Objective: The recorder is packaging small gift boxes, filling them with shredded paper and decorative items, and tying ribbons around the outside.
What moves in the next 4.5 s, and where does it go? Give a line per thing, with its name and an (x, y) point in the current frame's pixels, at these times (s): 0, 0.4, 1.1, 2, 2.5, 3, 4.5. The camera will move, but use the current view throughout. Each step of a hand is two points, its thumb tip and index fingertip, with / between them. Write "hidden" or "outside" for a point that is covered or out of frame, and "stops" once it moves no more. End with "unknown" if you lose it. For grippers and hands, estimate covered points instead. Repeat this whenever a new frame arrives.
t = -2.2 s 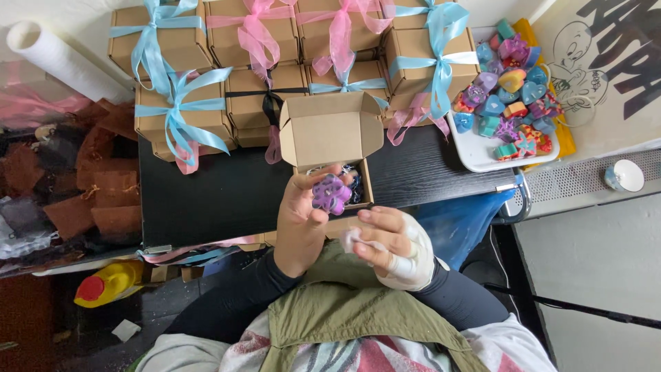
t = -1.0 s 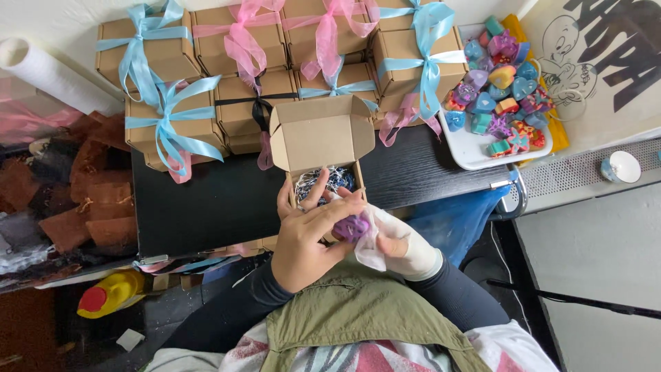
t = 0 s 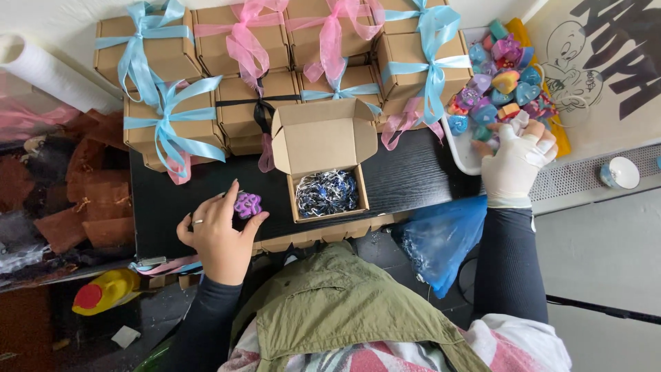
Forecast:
teal heart-shaped soap: (483, 132) (484, 137) (350, 251) (335, 248) (335, 249) (350, 253) (215, 206)
blue heart-shaped soap: (485, 114) (485, 114) (485, 114) (485, 114) (485, 114) (485, 114) (404, 242)
white wiping cloth: (515, 124) (517, 127) (359, 210) (361, 227) (361, 247) (375, 274) (424, 205)
left hand: (266, 215)/(236, 185) (268, 210)/(236, 182) (353, 267)/(361, 230) (353, 269)/(343, 212) (337, 278)/(344, 228) (354, 289)/(359, 232) (298, 239)/(286, 195)
right hand: (475, 147)/(492, 133) (474, 154)/(494, 135) (355, 260)/(347, 218) (354, 248)/(355, 235) (364, 243)/(342, 211) (363, 257)/(353, 253) (413, 229)/(420, 219)

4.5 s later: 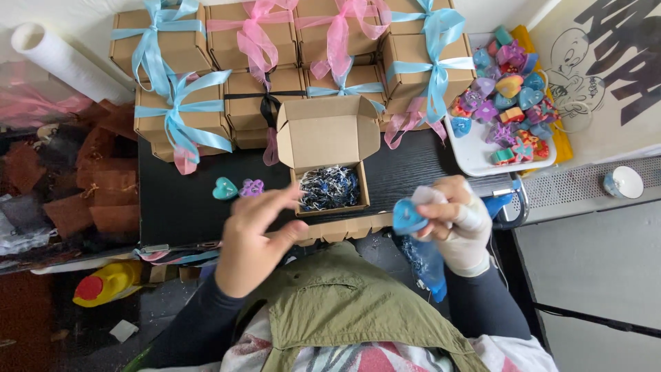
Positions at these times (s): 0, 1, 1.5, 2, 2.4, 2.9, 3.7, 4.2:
blue heart-shaped soap: (408, 217) (342, 237) (335, 237) (333, 232) (334, 239) (331, 242) (335, 242) (239, 220)
white wiping cloth: (428, 197) (366, 222) (384, 273) (350, 237) (377, 219) (366, 223) (364, 273) (516, 114)
left hand: (302, 226)/(292, 183) (354, 257)/(334, 203) (350, 254)/(338, 216) (350, 253)/(336, 213) (351, 262)/(334, 221) (347, 263)/(323, 224) (337, 259)/(341, 223) (251, 230)/(230, 206)
right hand: (415, 221)/(423, 211) (362, 240)/(364, 228) (399, 268)/(385, 259) (362, 249)/(351, 242) (388, 217)/(389, 190) (380, 216)/(369, 194) (351, 249)/(329, 209) (487, 141)/(499, 119)

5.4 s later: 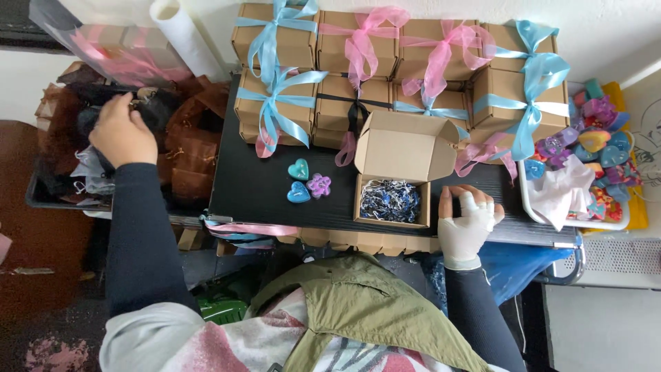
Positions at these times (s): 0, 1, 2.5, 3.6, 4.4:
silver-grey organza pouch: hidden hidden hidden (153, 148) (289, 173)
black organza pouch: hidden hidden (155, 110) hidden (268, 221)
left hand: (137, 121)/(130, 104) (169, 124)/(156, 116) (157, 113)/(155, 97) (165, 162)/(146, 161) (266, 179)/(277, 163)
right hand: (445, 190)/(450, 192) (439, 188)/(437, 189) (436, 187)/(433, 188) (437, 186)/(433, 187) (405, 216)/(404, 225)

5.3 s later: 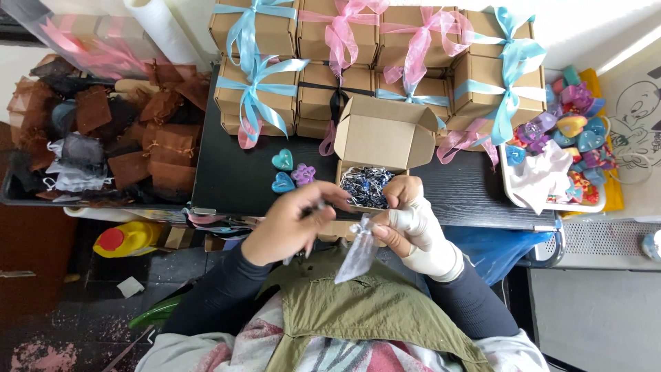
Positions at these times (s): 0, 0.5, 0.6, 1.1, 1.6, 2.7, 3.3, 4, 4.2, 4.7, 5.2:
blue heart-shaped soap: (283, 183) (283, 183) (283, 183) hidden hidden (346, 223) (346, 249) (344, 250) (340, 252) (355, 239) (364, 224)
silver-grey organza pouch: (357, 252) (350, 258) (344, 261) (248, 220) (251, 216) (348, 223) (353, 238) (355, 242) (350, 246) (359, 234) (368, 217)
black organza pouch: (310, 212) hidden hidden hidden hidden hidden hidden hidden hidden (333, 239) (345, 259)
left hand: (325, 201)/(337, 192) (351, 263)/(381, 234) (348, 274)/(374, 234) (264, 235)/(260, 214) (266, 226)/(254, 207) (363, 247)/(359, 221) (351, 246)/(355, 225) (347, 214)/(348, 224) (346, 204)/(358, 221) (330, 190)/(341, 206) (355, 223)/(371, 227)
right hand: (372, 234)/(369, 230) (370, 249)/(381, 253) (367, 256)/(378, 255) (290, 195)/(260, 177) (279, 190)/(268, 167) (348, 260)/(355, 204) (361, 244)/(372, 230) (389, 237)/(396, 230) (382, 238)/(389, 233) (417, 254)/(427, 248) (421, 211)/(417, 193)

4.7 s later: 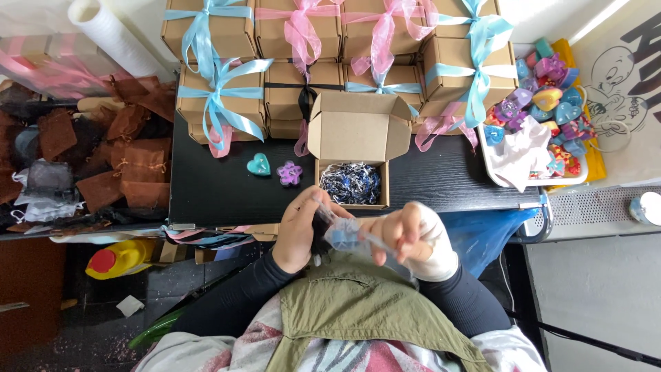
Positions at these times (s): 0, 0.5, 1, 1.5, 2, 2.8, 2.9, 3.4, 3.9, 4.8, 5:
teal heart-shaped soap: (258, 165) (258, 165) (258, 165) (258, 165) (258, 165) (258, 162) (256, 162) (264, 177) (359, 221) (366, 217) (384, 218)
blue heart-shaped soap: (342, 237) (350, 220) (358, 211) (382, 170) (373, 172) (362, 171) (362, 169) (367, 162) (367, 169) stops
silver-grey organza pouch: (343, 232) (352, 213) (357, 206) (380, 168) (370, 168) (361, 167) (361, 165) (364, 159) (365, 166) stops
black organza pouch: (320, 240) (334, 258) (343, 248) hidden hidden hidden hidden hidden hidden (337, 212) (335, 211)
left hand: (312, 189)/(325, 205) (340, 221)/(358, 222) (355, 219)/(355, 208) (341, 205)/(335, 202) (334, 203)/(329, 198) (269, 173)/(257, 148) (268, 174)/(255, 150) (279, 191)/(266, 158) (363, 242)/(368, 198) (326, 191)/(328, 170) (348, 211)/(350, 197)
right hand: (402, 247)/(412, 240) (404, 202)/(399, 184) (358, 237)/(358, 184) (384, 178)/(384, 148) (371, 174)/(386, 150) (356, 182)/(376, 165) (356, 182)/(379, 164) (364, 175)/(382, 157) (368, 235)/(349, 188) (358, 242)/(358, 202) (380, 241)/(374, 200)

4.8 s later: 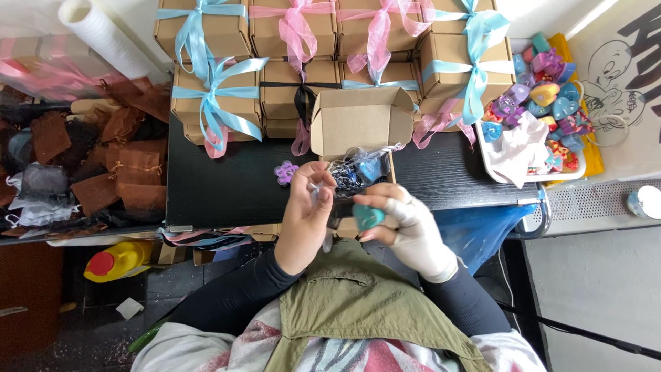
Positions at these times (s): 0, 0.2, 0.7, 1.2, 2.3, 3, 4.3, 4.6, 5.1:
teal heart-shaped soap: (368, 216) (386, 216) (390, 221) (353, 219) (397, 209) (387, 197) (406, 219) (381, 231) (358, 220)
silver-grey organza pouch: (316, 193) (317, 200) (320, 217) (323, 234) (344, 219) (340, 251) (350, 221) stops
black organza pouch: (339, 212) (336, 210) (331, 202) (302, 195) hidden hidden hidden hidden hidden
left hand: (327, 191)/(329, 169) (349, 211)/(351, 196) (319, 207)/(316, 205) (286, 192)/(307, 187) (347, 223)/(323, 211) (331, 268)/(346, 231) (357, 233)/(349, 201) (360, 228)/(351, 202) (362, 238)/(351, 203)
right hand: (360, 241)/(359, 201) (382, 240)/(376, 199) (372, 246)/(378, 217) (326, 239)/(335, 221) (368, 231)/(377, 199) (361, 246)/(364, 234) (395, 245)/(397, 191) (378, 267)/(379, 219) (349, 252)/(364, 222)

